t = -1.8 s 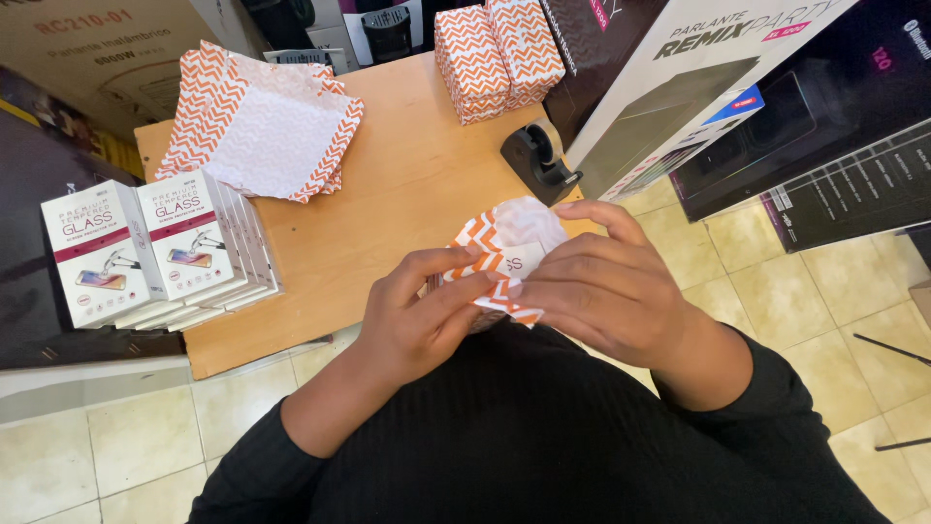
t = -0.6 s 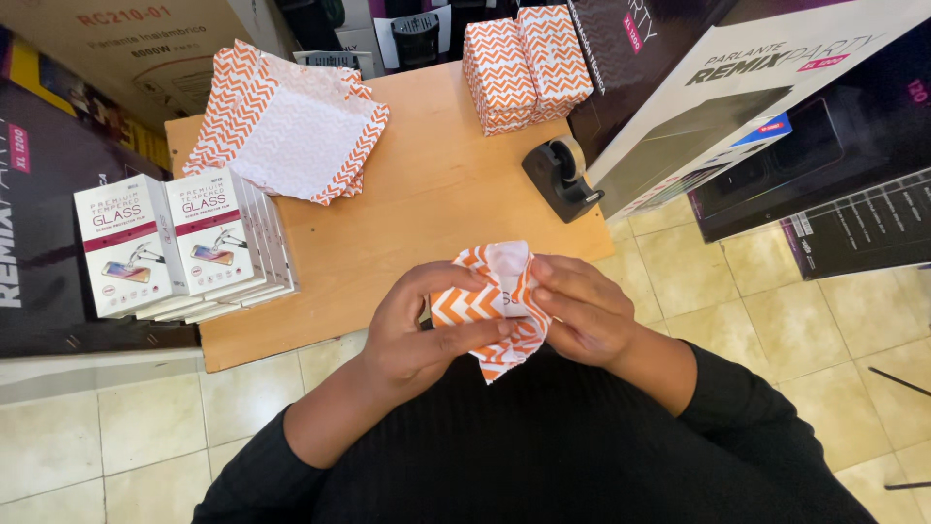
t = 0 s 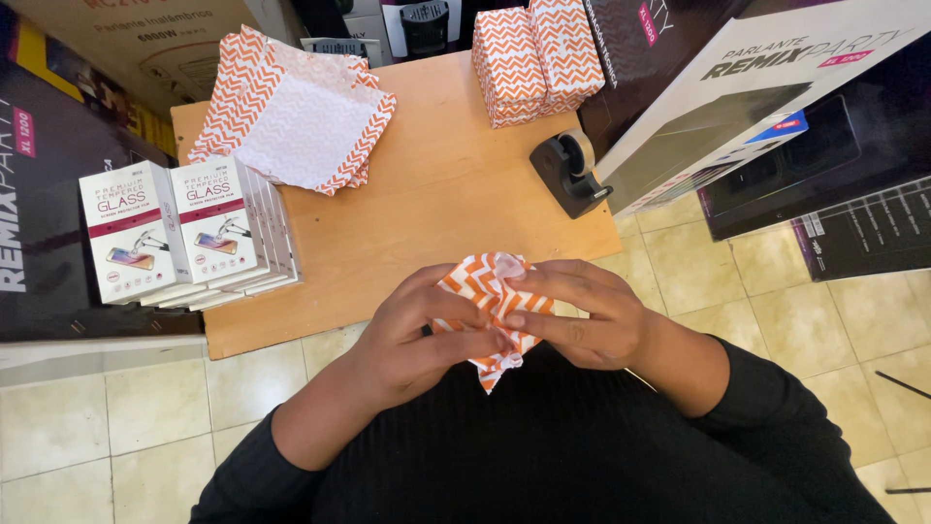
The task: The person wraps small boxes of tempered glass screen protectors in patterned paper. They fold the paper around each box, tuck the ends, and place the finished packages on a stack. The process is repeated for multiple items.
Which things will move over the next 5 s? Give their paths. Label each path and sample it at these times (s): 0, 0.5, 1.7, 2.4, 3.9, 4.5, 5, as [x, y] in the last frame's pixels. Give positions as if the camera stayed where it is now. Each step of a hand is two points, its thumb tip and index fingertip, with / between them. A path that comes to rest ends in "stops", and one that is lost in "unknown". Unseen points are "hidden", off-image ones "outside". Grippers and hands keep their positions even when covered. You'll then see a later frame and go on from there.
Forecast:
box wrapped in orange chevron paper: [489, 311] [490, 312] [480, 312] [456, 303] [480, 324] [473, 276] [465, 261]
left hand: [499, 334]/[510, 338] [483, 323]/[509, 325] [507, 339]/[524, 338] [500, 341]/[503, 341] [485, 337]/[513, 360] [482, 308]/[489, 291] [475, 290]/[472, 287]
right hand: [529, 320]/[510, 326] [550, 286]/[544, 241] [500, 282]/[495, 277] [515, 282]/[502, 284] [518, 302]/[524, 304] [503, 334]/[507, 271] [529, 274]/[529, 286]

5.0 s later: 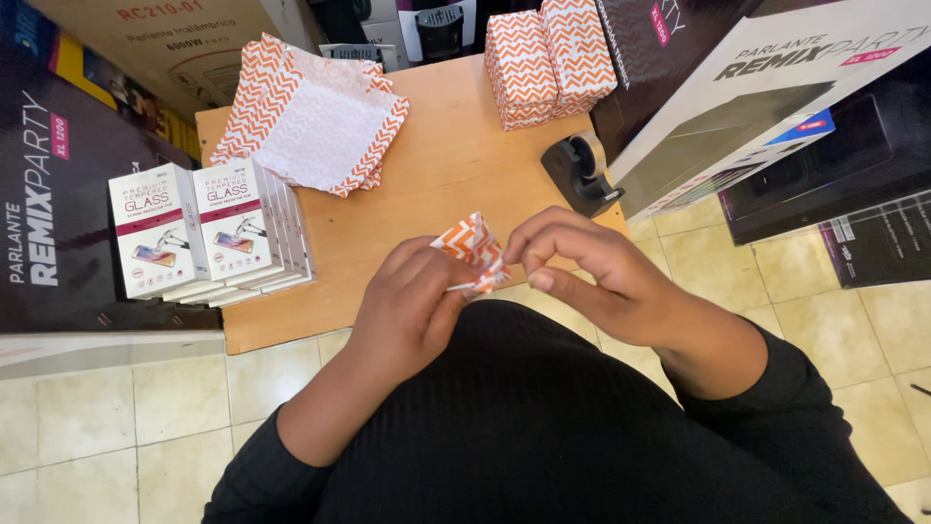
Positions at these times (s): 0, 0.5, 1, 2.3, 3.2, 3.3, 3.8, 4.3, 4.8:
box wrapped in orange chevron paper: [468, 258] [475, 272] [471, 268] [454, 270] [460, 277] [460, 277] [459, 274] [458, 269] [463, 276]
left hand: [477, 286]/[475, 283] [495, 305]/[487, 295] [484, 292]/[477, 291] [484, 300]/[470, 286] [461, 291]/[448, 275] [461, 286]/[451, 262] [464, 279]/[453, 275] [472, 293]/[442, 241] [477, 305]/[461, 287]
right hand: [529, 270]/[529, 282] [505, 276]/[513, 275] [499, 277]/[505, 268] [478, 286]/[488, 291] [481, 286]/[489, 280] [472, 288]/[481, 281] [476, 273]/[464, 269] [476, 282]/[470, 270] [485, 299]/[484, 284]

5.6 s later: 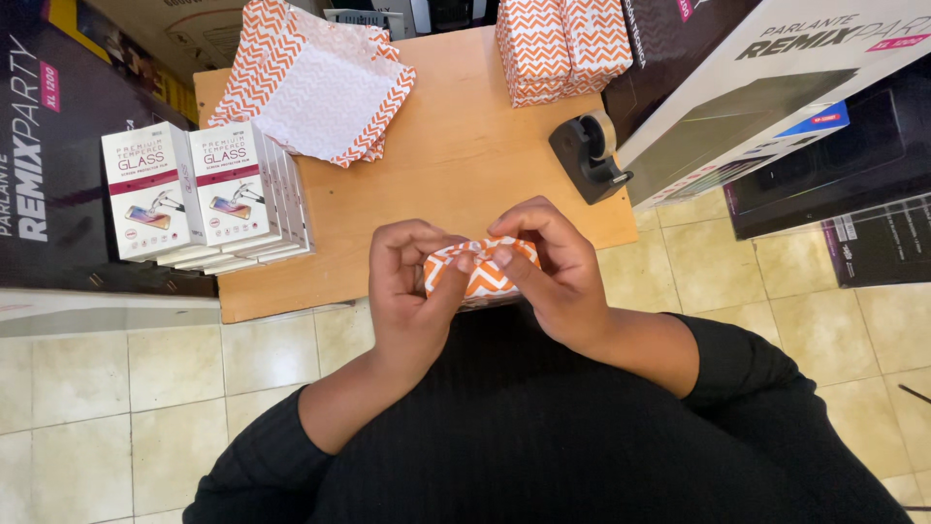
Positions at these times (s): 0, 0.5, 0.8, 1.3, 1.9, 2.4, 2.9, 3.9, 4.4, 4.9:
box wrapped in orange chevron paper: [480, 272] [480, 270] [493, 265] [478, 273] [503, 254] [457, 236] [469, 229] [445, 233] [448, 241] [492, 255]
left hand: [465, 260]/[432, 242] [458, 250]/[463, 264] [471, 254]/[480, 256] [495, 281]/[472, 255] [468, 276]/[486, 255] [426, 267]/[442, 247] [438, 261]/[454, 241] [440, 260]/[465, 250] [440, 266]/[464, 252] [467, 280]/[484, 261]
right hand: [497, 249]/[498, 230] [496, 252]/[490, 267] [494, 257]/[530, 258] [496, 264]/[487, 259] [532, 260]/[523, 250] [617, 170]/[613, 174] [617, 203]/[618, 206] [484, 250]/[503, 243] [473, 262]/[508, 243] [477, 295]/[496, 219]

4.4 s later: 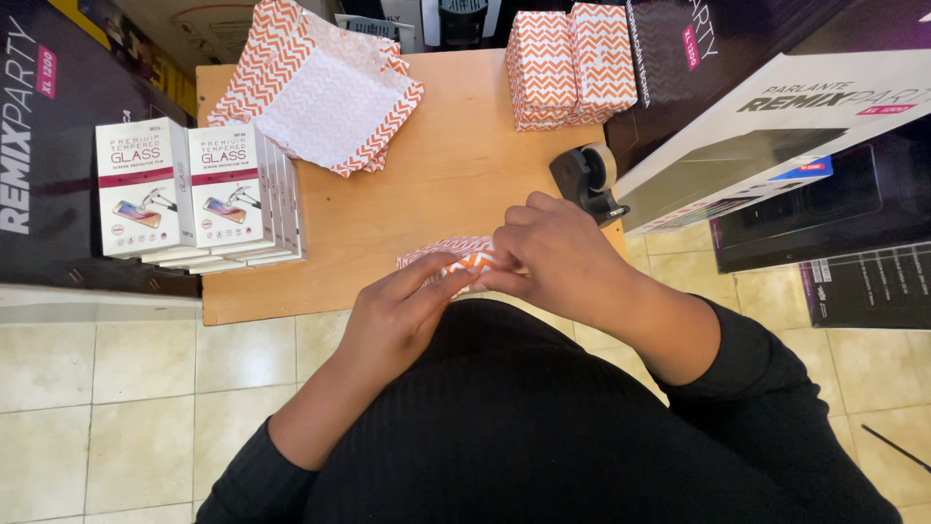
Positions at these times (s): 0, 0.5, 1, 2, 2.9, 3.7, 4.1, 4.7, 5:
box wrapped in orange chevron paper: [457, 263] [503, 284] [510, 193] [561, 47] [550, 69] stops
orange chevron wrapping paper sheet: [327, 102] [327, 102] [327, 102] [327, 102] [320, 97] [437, 240] [438, 226] stops
white tempered glass screen protector box: [138, 186] [138, 186] [138, 186] [138, 186] [138, 186] [138, 186] [154, 181] [432, 213] [452, 218]
left hand: [447, 288]/[473, 276] [475, 306]/[494, 288] [485, 286]/[452, 207] [536, 65]/[526, 67] [366, 144]/[357, 159] [302, 215]/[301, 191] [200, 185]/[113, 160] [445, 241]/[422, 186] [458, 237]/[436, 197]
right hand: [479, 285]/[516, 269] [483, 321]/[509, 246] [523, 253]/[510, 226] [649, 299]/[652, 274] [632, 316]/[626, 297] [474, 315]/[456, 283] [464, 312]/[454, 261] [480, 310]/[463, 281] [487, 307]/[470, 274]

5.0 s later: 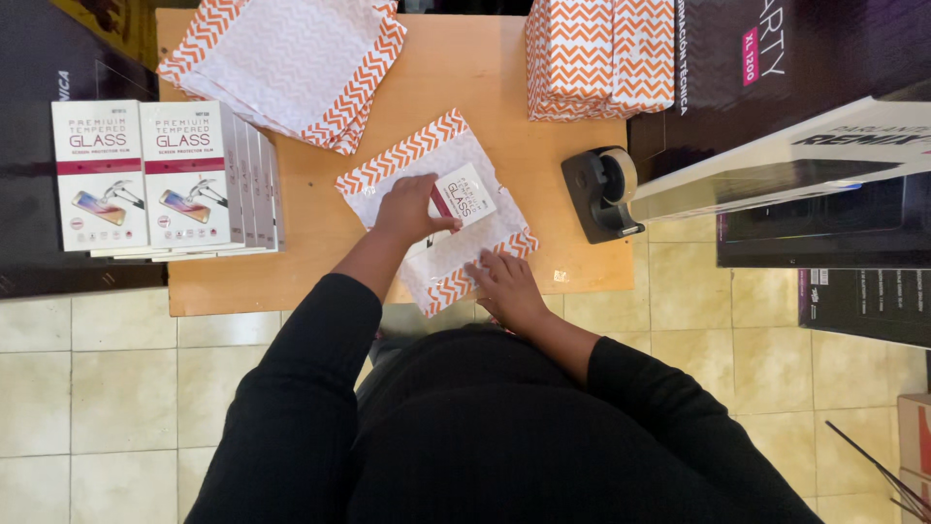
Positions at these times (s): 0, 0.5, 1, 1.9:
white tempered glass screen protector box: [451, 204] [455, 224] [462, 238] [456, 234]
left hand: [456, 225]/[435, 176] [447, 222]/[440, 199] [461, 247]/[455, 211] [429, 261]/[428, 227]
right hand: [481, 301]/[466, 266] [479, 296]/[465, 274] [459, 270]/[466, 262] [507, 241]/[519, 244]

